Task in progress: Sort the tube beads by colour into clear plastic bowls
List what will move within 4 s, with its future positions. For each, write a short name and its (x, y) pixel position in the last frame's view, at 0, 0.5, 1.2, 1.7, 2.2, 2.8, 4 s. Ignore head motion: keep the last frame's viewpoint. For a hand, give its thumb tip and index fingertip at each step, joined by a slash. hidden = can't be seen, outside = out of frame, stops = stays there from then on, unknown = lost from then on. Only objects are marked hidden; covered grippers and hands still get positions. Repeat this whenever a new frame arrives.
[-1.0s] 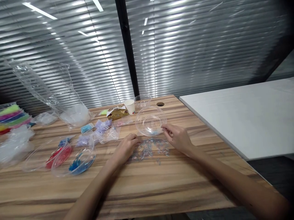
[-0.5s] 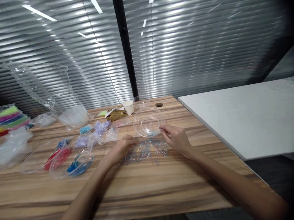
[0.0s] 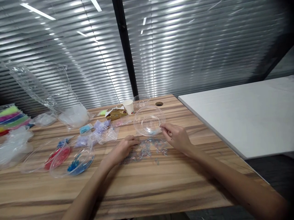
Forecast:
clear plastic bowl with a few light blue beads: (149, 121) (149, 124) (149, 124) (147, 125) (139, 136) (144, 122) (146, 121)
left hand: (135, 146)/(142, 145) (135, 146)/(139, 148) (136, 146)/(137, 148) (137, 142)/(137, 145) (129, 137)/(136, 134) (141, 146)/(142, 147) (143, 144)/(144, 146)
right hand: (164, 129)/(160, 128) (163, 132)/(159, 131) (164, 131)/(160, 130) (161, 134)/(157, 132) (156, 143)/(152, 141) (160, 132)/(157, 130) (159, 131)/(157, 127)

